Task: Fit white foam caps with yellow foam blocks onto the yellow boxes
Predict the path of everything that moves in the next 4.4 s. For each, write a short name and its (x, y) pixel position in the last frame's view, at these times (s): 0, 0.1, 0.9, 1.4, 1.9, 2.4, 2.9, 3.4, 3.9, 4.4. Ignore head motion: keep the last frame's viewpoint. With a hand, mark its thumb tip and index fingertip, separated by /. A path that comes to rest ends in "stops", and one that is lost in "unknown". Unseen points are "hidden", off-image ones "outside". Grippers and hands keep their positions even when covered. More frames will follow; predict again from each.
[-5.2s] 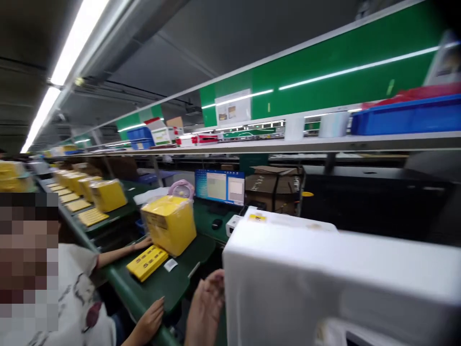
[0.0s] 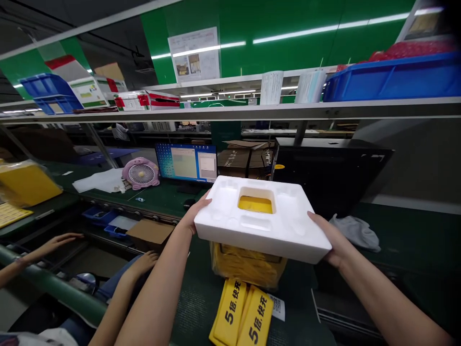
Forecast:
white foam cap: (259, 216) (257, 218) (254, 217) (306, 229) stops
stack of yellow foam blocks: (230, 311) (230, 311) (230, 311) (230, 311) (230, 311) (274, 323) (275, 330) (279, 336) (220, 312) (213, 272)
stack of yellow foam blocks: (256, 320) (256, 320) (256, 320) (256, 320) (256, 320) (312, 342) outside outside outside outside
yellow box in plastic bag: (249, 261) (249, 261) (249, 261) (249, 261) (263, 268) (289, 279) stops
dark green conveyor pallet: (249, 308) (249, 308) (249, 308) (249, 308) (269, 311) (301, 335) stops
left hand: (211, 202)/(213, 193) (210, 203)/(211, 194) (214, 191)/(208, 184) unknown
right hand: (305, 218)/(299, 218) (303, 217)/(299, 217) (294, 197)/(304, 184) (321, 224)/(324, 219) outside (320, 342)/(328, 340) unknown

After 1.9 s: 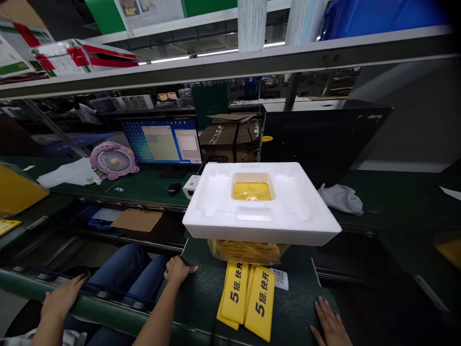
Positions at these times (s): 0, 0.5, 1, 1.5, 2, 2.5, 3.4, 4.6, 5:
stack of yellow foam blocks: (235, 290) (260, 296) (262, 300) (265, 306) (207, 292) (173, 280) (241, 191) stops
stack of yellow foam blocks: (261, 301) (295, 312) (294, 318) (293, 325) (315, 319) outside (335, 188) (332, 191) (331, 193)
yellow box in plastic bag: (249, 248) (274, 258) stops
dark green conveyor pallet: (254, 290) (283, 329) stops
left hand: (194, 265)/(180, 257) (247, 288)/(237, 274) (268, 306)/(250, 286) (270, 301)/(267, 295) (212, 294)/(213, 276) (181, 249)/(180, 241) (250, 173)/(235, 163) (251, 192)/(247, 172) (250, 193)/(245, 171)
right hand: (311, 325)/(311, 303) (303, 302)/(310, 297) unknown

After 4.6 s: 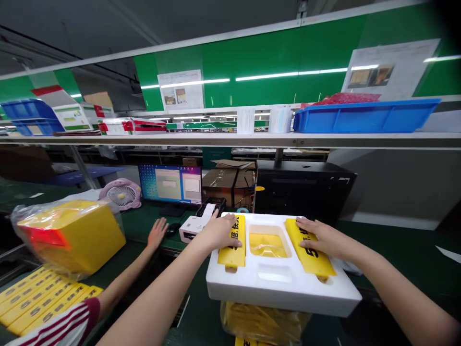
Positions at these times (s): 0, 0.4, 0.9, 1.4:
stack of yellow foam blocks: (310, 247) (310, 249) (304, 239) (304, 239)
left hand: (243, 242)/(241, 222) (242, 243)/(239, 221) (244, 216)/(241, 220) (249, 219)/(242, 204)
right hand: (298, 243)/(293, 224) (298, 248)/(292, 229) (257, 232)/(257, 219) (259, 232)/(259, 218)

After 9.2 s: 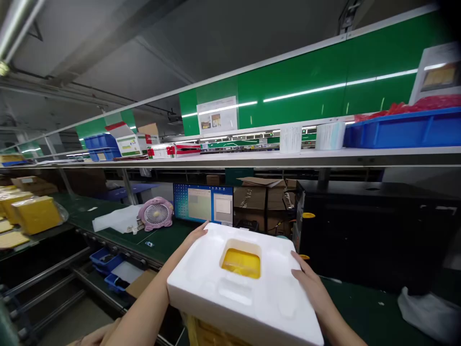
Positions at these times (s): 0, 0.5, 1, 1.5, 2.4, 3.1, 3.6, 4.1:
white foam cap: (241, 279) (236, 278) (364, 336) stops
stack of yellow foam blocks: hidden outside outside outside outside outside (302, 270) (304, 300)
stack of yellow foam blocks: hidden hidden outside outside hidden outside outside (416, 321)
yellow box in plastic bag: (216, 333) (216, 333) outside outside outside stops
right hand: (291, 268)/(291, 255) (288, 267)/(289, 255) outside/(349, 345) outside outside outside outside (398, 285)/(390, 264)

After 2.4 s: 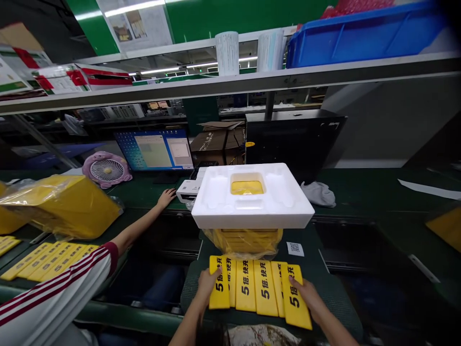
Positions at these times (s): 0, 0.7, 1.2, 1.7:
stack of yellow foam blocks: (221, 282) (206, 275) (201, 162) (209, 182)
stack of yellow foam blocks: (293, 294) (301, 273) (296, 165) (279, 184)
left hand: (219, 267)/(218, 273) (210, 273)/(205, 265) (207, 157)/(191, 148) (219, 172)/(212, 167)
right hand: (291, 272)/(292, 280) (296, 275)/(299, 267) (300, 152)/(304, 151) (279, 170)/(281, 162)

